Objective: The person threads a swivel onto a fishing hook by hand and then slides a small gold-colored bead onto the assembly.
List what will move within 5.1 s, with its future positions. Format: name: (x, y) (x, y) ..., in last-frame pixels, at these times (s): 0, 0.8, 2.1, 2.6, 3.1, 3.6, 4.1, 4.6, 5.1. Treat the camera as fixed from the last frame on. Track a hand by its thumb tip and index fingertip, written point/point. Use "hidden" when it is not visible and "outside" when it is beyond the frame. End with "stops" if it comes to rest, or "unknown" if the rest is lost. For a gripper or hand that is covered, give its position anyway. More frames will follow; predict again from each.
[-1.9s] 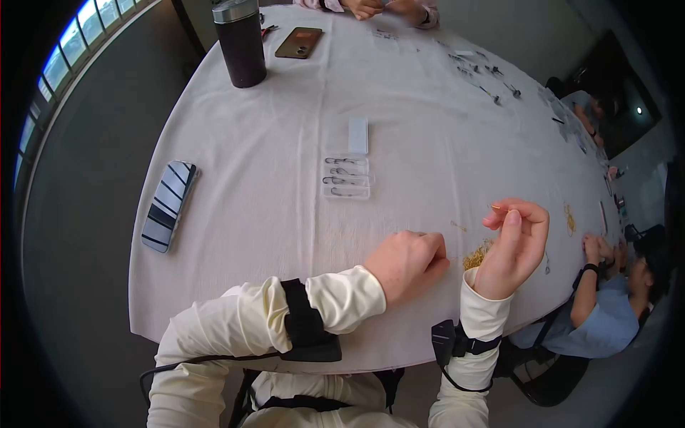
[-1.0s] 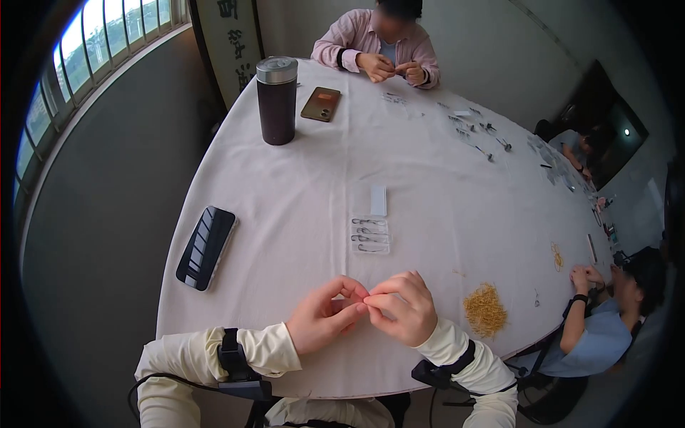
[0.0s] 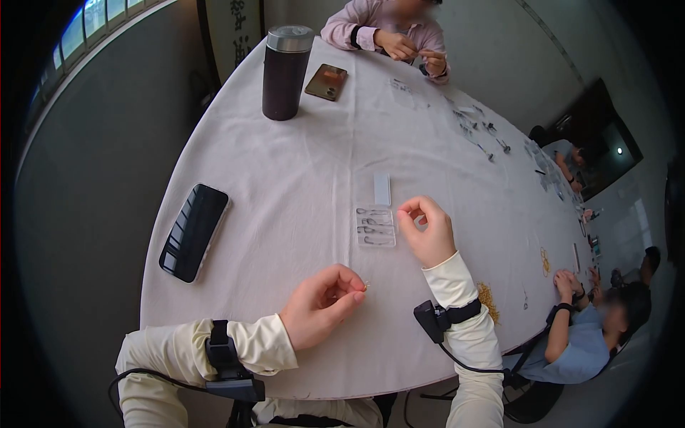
small gold swivel: (365, 287) (351, 278) (364, 291) hidden hidden hidden (353, 282) (359, 280) (365, 277)
dark fishing hook with short cord: (397, 210) (378, 299) (371, 297) hidden hidden hidden (361, 287) (365, 304) (365, 285)
left hand: (361, 295)/(359, 294) (356, 289)/(361, 285) (359, 291)/(357, 284) (361, 299)/(363, 291) (360, 294)/(358, 294) (362, 294)/(360, 294) (346, 279)/(345, 279) (352, 292)/(353, 284) (357, 296)/(356, 292)
right hand: (403, 213)/(406, 213) (385, 297)/(385, 290) (374, 299)/(382, 283) (373, 298)/(380, 280) (368, 301)/(370, 294) (368, 302)/(371, 296) (365, 311)/(364, 303) (369, 296)/(373, 292) (371, 293)/(374, 288)

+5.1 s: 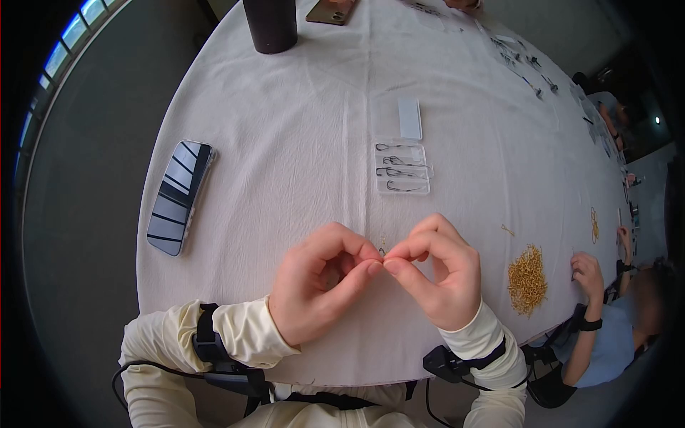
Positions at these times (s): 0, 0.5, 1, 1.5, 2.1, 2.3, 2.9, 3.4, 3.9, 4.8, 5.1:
small gold swivel: (382, 242) (386, 291) hidden hidden hidden hidden hidden hidden hidden hidden hidden
dark fishing hook with short cord: (382, 253) (387, 277) (389, 278) (391, 278) (385, 271) (385, 269) hidden hidden (384, 273) (384, 271) (389, 274)
left hand: (369, 268)/(369, 262) (370, 263)/(369, 257) (373, 271)/(369, 262) (378, 276)/(375, 262) (376, 279)/(372, 267) (379, 280)/(373, 268) (371, 271)/(369, 262) (373, 271)/(371, 263) (374, 283)/(369, 272) (378, 274)/(377, 266) (381, 268)/(383, 264)

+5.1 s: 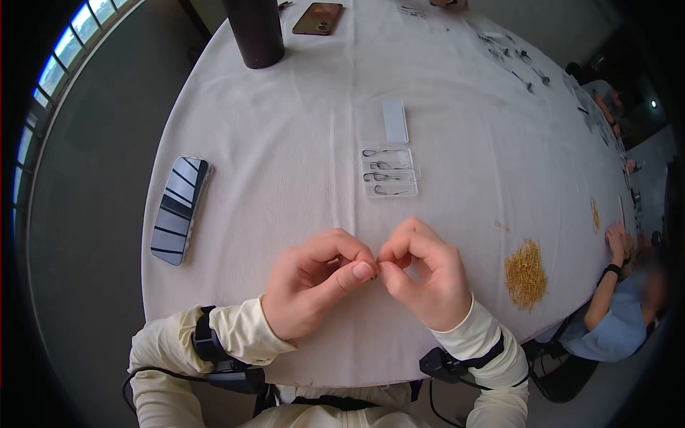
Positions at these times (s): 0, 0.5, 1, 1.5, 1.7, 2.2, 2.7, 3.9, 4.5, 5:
small gold swivel: hidden hidden (334, 235) (341, 243) (347, 250) (363, 258) hidden hidden hidden hidden
dark fishing hook with short cord: (375, 275) (371, 260) (366, 267) (372, 273) (375, 275) (395, 263) (388, 263) (387, 259) (387, 256) (387, 251)
left hand: (364, 268)/(368, 265) (351, 233)/(354, 253) (328, 219)/(329, 248) (327, 226)/(339, 256) (330, 230)/(345, 258) (340, 226)/(348, 247) (356, 245)/(367, 254) (368, 255)/(370, 256) (367, 252)/(369, 253) unknown
right hand: (381, 265)/(385, 264) (391, 266)/(383, 260) (376, 277)/(382, 256) (374, 283)/(386, 270) (380, 278)/(389, 270) (404, 266)/(409, 262) (393, 268)/(400, 265) (393, 260)/(395, 253) (395, 263)/(405, 254) (396, 257)/(404, 251)

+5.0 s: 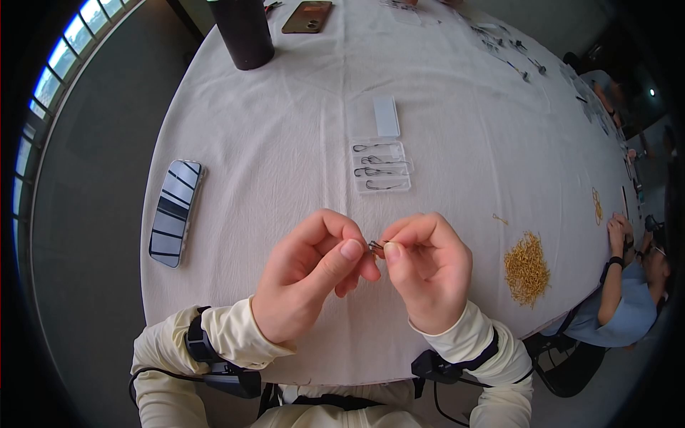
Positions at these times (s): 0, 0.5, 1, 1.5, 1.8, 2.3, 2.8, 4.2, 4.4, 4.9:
dark fishing hook with short cord: (376, 246) (379, 246) (366, 241) (366, 247) (377, 269) (381, 275) (387, 258) (365, 239) (375, 253) (383, 250)
right hand: (385, 252)/(394, 246) (388, 253)/(400, 248) (377, 250)/(378, 241) (376, 254)/(378, 250) (392, 268)/(388, 260) (398, 276)/(402, 272) (396, 266)/(411, 263) (385, 254)/(382, 230) (394, 259)/(393, 242) (396, 252)/(401, 248)

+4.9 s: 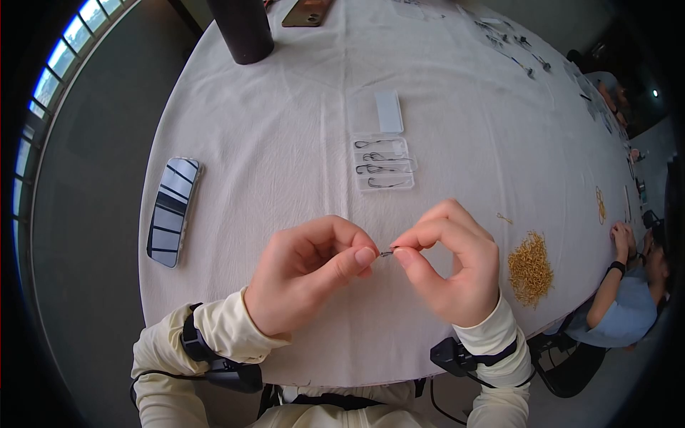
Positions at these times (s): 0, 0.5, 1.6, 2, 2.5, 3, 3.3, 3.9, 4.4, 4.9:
dark fishing hook with short cord: (386, 253) (380, 246) (371, 256) (378, 258) (381, 249) (377, 252) (381, 253) (374, 250) (371, 252) (365, 251)
left hand: (369, 251)/(369, 254) (354, 234)/(357, 241) (355, 244)/(362, 250) (358, 250)/(367, 248) (359, 259)/(365, 255) (364, 270)/(360, 262) (365, 275)/(365, 264) (361, 268)/(368, 257) (348, 259)/(356, 248) (348, 257)/(345, 246)
right hand: (400, 254)/(405, 250) (392, 240)/(386, 237) (377, 258)/(388, 260) (381, 264)/(396, 267) (390, 266)/(398, 265) (392, 270)/(396, 268) (399, 273)/(401, 268) (381, 263)/(390, 251) (407, 272)/(379, 255) (399, 268)/(402, 257)

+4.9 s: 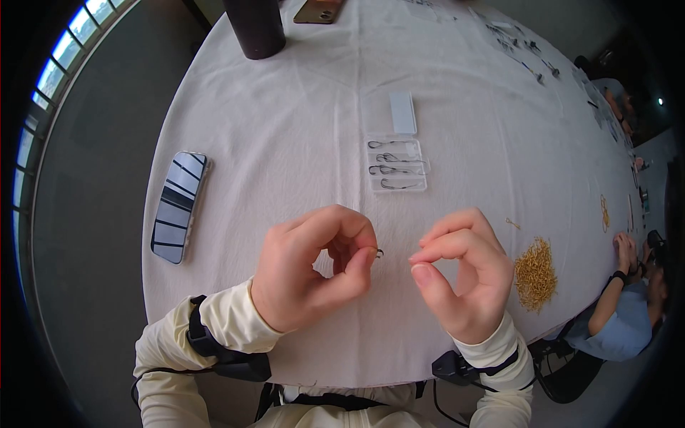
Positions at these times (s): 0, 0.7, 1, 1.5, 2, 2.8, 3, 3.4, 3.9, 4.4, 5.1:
small gold swivel: hidden hidden hidden hidden hidden (393, 262) (394, 258) (378, 237) (362, 222) (381, 237) (379, 229)
dark fishing hook with short cord: (380, 253) (403, 269) (413, 261) (425, 250) (407, 259) (451, 234) (458, 229) (418, 235) (398, 253) (385, 242) (370, 214)
left hand: (363, 258)/(360, 247) (382, 273)/(381, 265) (391, 286)/(391, 264) (392, 290)/(395, 263) (389, 281)/(390, 272) (384, 275)/(379, 272) (382, 271)/(375, 270) (364, 247)/(364, 247) (352, 234)/(352, 233) (365, 245)/(372, 237) (362, 239)/(368, 235)
right hand: (414, 271)/(417, 260) (413, 275)/(423, 273) (423, 263)/(432, 266) (436, 248)/(445, 252) (418, 263)/(427, 264) (462, 234)/(468, 240) (469, 229)/(472, 232) (430, 238)/(435, 241) (407, 258)/(411, 256) (444, 203)/(447, 194) (435, 149)/(434, 140)

